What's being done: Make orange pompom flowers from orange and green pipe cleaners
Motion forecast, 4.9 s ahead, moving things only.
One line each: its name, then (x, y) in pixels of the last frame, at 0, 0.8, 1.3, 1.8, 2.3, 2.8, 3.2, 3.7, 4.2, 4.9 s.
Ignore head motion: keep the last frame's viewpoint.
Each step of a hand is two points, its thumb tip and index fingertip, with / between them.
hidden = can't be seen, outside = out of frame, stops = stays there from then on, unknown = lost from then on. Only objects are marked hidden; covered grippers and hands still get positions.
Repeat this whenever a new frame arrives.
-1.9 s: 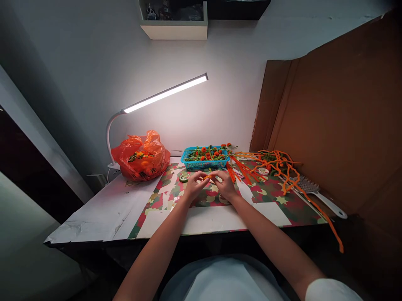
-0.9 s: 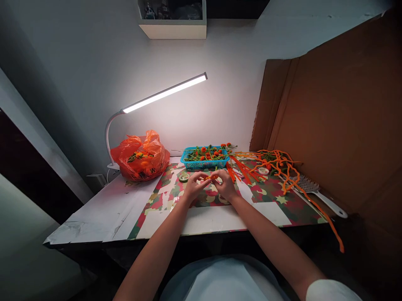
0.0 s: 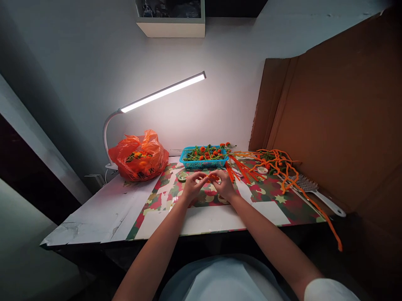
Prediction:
fluffy orange pipe cleaner: (210, 177) (209, 177) (209, 178) (209, 176) (206, 167) (209, 172) (210, 174) (210, 172) (209, 172) (205, 172)
left hand: (208, 177)/(208, 177) (208, 177)/(209, 178) (209, 178)/(209, 179) (207, 176)/(208, 177) (199, 170)/(201, 171) (204, 174)/(206, 172) (206, 177)/(207, 175) (205, 175)/(207, 174) (204, 173)/(204, 171) (198, 169)/(199, 175)
right hand: (211, 179)/(208, 177) (208, 179)/(209, 178) (210, 179)/(208, 179) (211, 176)/(210, 175) (217, 171)/(218, 168) (217, 174)/(214, 176) (217, 176)/(214, 177) (216, 175)/(215, 175) stops

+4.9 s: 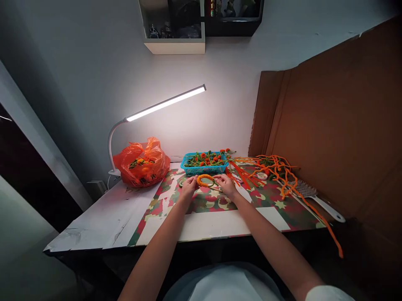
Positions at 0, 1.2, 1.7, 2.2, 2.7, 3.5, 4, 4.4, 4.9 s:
fluffy orange pipe cleaner: (205, 178) (202, 179) (204, 192) (205, 192) (207, 194) (209, 198) (210, 195) stops
green pipe cleaner stem: hidden hidden hidden (204, 203) (206, 204) (208, 207) (210, 190) (215, 184) (218, 182)
left hand: (199, 175)/(200, 181) (184, 171)/(186, 179) (207, 182)/(210, 188) (209, 183)/(210, 187) (210, 187)/(209, 190) (212, 189)/(212, 194) (215, 189)/(214, 195) (216, 187)/(217, 193) (218, 190)/(218, 197)
right hand: (215, 178)/(213, 179) (215, 180)/(220, 187) (213, 183)/(220, 188) (209, 182)/(209, 184) (208, 181)/(209, 183) (207, 182)/(209, 185) (216, 174)/(217, 179) (222, 171)/(223, 176) (225, 169)/(226, 174)

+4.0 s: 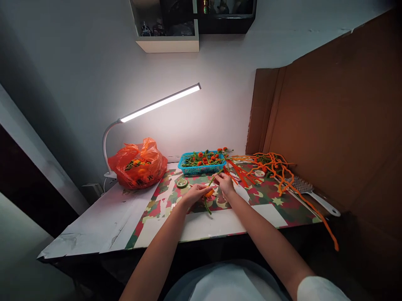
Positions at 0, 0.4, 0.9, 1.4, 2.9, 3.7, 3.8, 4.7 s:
fluffy orange pipe cleaner: (209, 194) (210, 192) (211, 194) (209, 189) (213, 181) (215, 182) (216, 182) (213, 182)
green pipe cleaner stem: (208, 189) (213, 183) (216, 181) (216, 178) (222, 178) (223, 175) (223, 176) (218, 186)
left hand: (213, 188)/(212, 195) (214, 186)/(215, 192) (217, 189)/(216, 196) (211, 184)/(213, 189) (211, 190)/(208, 178) (214, 188)/(210, 193) (215, 189)/(210, 193) (212, 185)/(213, 185)
right hand: (214, 173)/(215, 178) (220, 170)/(220, 175) (223, 167)/(223, 173) (223, 167)/(223, 169) (207, 185)/(209, 182) (217, 168)/(215, 174) (218, 167)/(217, 173) (216, 169)/(211, 176)

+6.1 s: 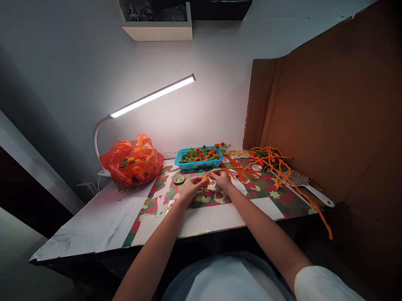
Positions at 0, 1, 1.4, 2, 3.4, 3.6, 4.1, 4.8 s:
fluffy orange pipe cleaner: (205, 181) (209, 175) (211, 173) (211, 174) stops
green pipe cleaner stem: (217, 170) (219, 171) (223, 170) (223, 172) (229, 183) (229, 184) (225, 173) (228, 172)
left hand: (208, 179)/(207, 179) (209, 181)/(208, 186) (211, 184)/(208, 189) (212, 186)/(208, 191) (207, 181)/(206, 186) (207, 181)/(207, 186) (205, 178)/(203, 184) (206, 178)/(205, 183)
right hand: (208, 172)/(209, 175) (204, 178)/(206, 177) (205, 177)/(208, 175) (205, 177)/(208, 175) (202, 183)/(207, 183) (202, 182)/(207, 183) (210, 169)/(209, 171) (212, 167)/(213, 169)

